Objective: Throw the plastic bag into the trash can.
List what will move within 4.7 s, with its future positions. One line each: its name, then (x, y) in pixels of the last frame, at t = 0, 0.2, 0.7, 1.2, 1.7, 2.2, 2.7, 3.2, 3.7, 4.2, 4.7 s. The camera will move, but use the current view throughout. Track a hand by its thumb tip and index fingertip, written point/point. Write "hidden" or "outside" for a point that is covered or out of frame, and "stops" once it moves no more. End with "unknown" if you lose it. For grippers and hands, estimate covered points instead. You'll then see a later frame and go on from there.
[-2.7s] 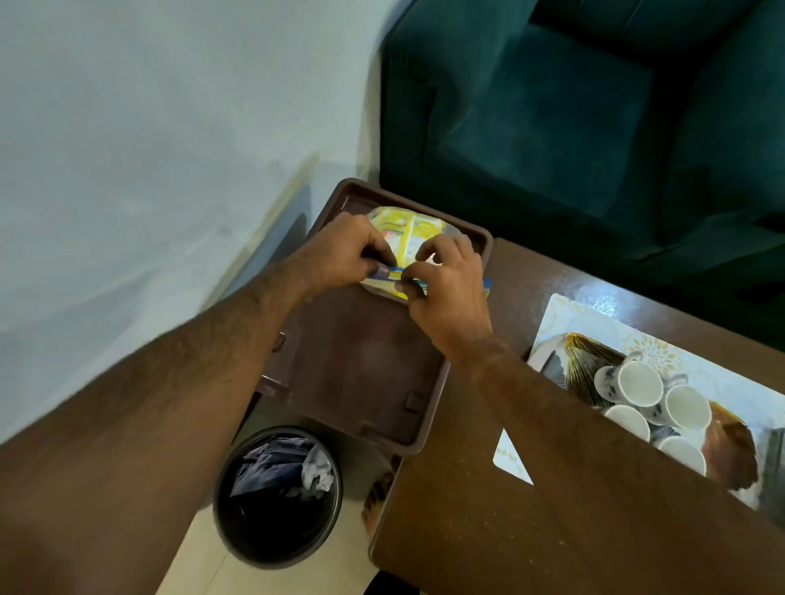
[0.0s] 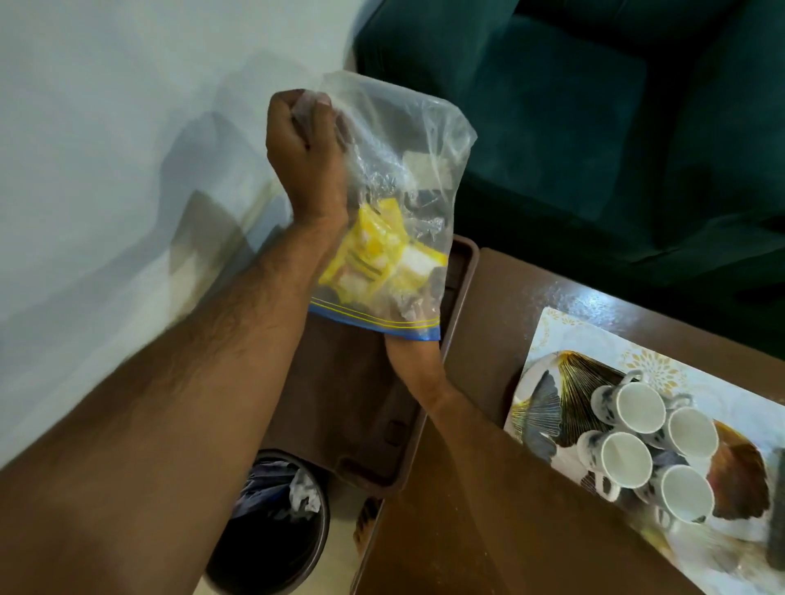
clear zip plastic bag: (386, 196) (384, 200) (387, 198) (384, 192) (416, 165) (397, 212) (427, 220) (398, 255) (293, 288) (153, 428) (125, 569)
yellow soya chunks snack packet: (374, 260) (357, 316) (357, 356) stops
yellow soya chunks snack packet: (390, 233) (377, 261) (380, 286) stops
left hand: (320, 106)/(318, 116) (314, 110)/(316, 123) (312, 127)/(317, 135) (302, 125)/(291, 120) (326, 178)/(328, 186) (317, 236)/(324, 178) (361, 210)/(341, 213) (381, 233)/(362, 230) (288, 269)/(289, 256) (142, 427)/(137, 394) (129, 566)/(123, 548)
right hand: (380, 326)/(386, 316) (379, 330)/(382, 318) (503, 292)/(493, 306) (424, 211)/(447, 184) (469, 174)/(499, 162) (436, 261)/(461, 193) (474, 195)/(491, 192) (424, 257)/(443, 200) (308, 283)/(308, 269) (191, 397)/(217, 329) (162, 523)/(155, 499)

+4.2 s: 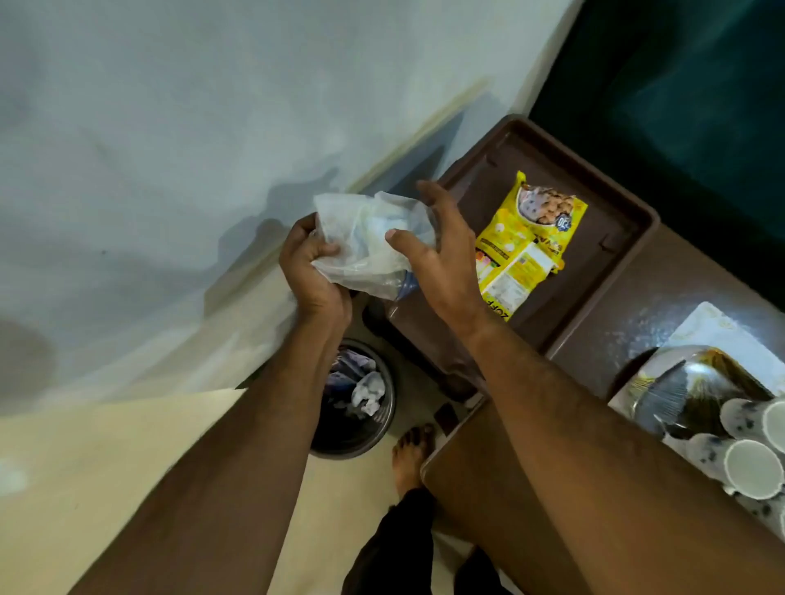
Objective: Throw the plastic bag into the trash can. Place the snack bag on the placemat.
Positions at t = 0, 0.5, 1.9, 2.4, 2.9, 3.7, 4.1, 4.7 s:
clear zip plastic bag: (368, 242) (291, 353) (344, 392) (337, 386) (355, 393) stops
yellow soya chunks snack packet: (509, 277) (509, 277) (509, 277) (509, 277) (509, 277) (496, 254) (490, 254) (486, 204)
left hand: (338, 248)/(335, 224) (274, 363)/(271, 348) (340, 419)/(327, 394) (354, 417)/(344, 399) (337, 333)/(325, 301) (558, 276)/(518, 230) (531, 281)/(509, 236) (501, 201)/(480, 189)
right hand: (390, 235)/(417, 191) (312, 338)/(321, 314) (347, 416)/(352, 401) (358, 403)/(355, 388) (351, 349)/(345, 327) (573, 228)/(588, 208) (535, 218)/(583, 214) (556, 222)/(580, 209)

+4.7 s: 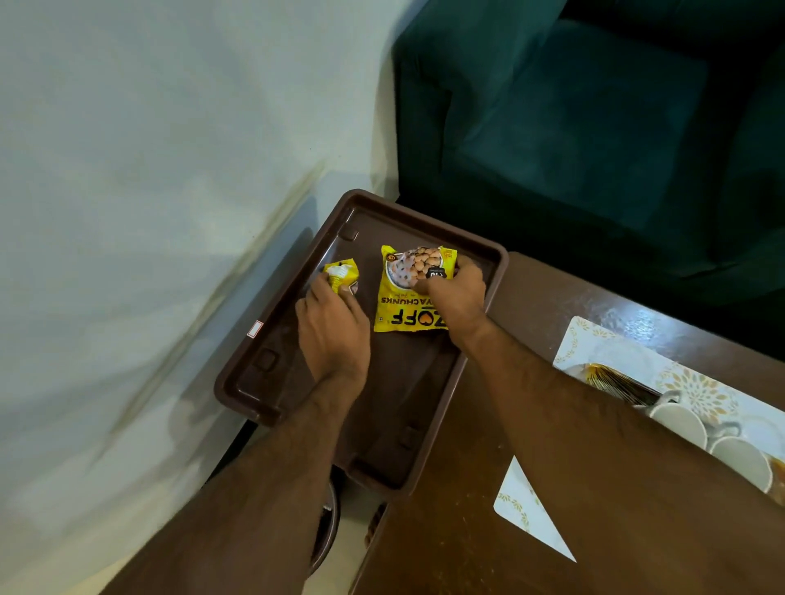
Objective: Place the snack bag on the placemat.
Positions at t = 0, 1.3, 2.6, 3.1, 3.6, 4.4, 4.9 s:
yellow soya chunks snack packet: (336, 288) (393, 278) (618, 397) (573, 399) (594, 430) (585, 436) (608, 449)
yellow soya chunks snack packet: (415, 288) (487, 277) outside outside outside outside outside
left hand: (344, 285)/(325, 277) (404, 276)/(391, 254) (618, 395)/(608, 367) (581, 396)/(559, 367) (594, 425)/(592, 402) (587, 400)/(558, 393) (607, 420)/(573, 372)
right hand: (414, 283)/(434, 264) (482, 270)/(503, 253) outside outside outside outside outside

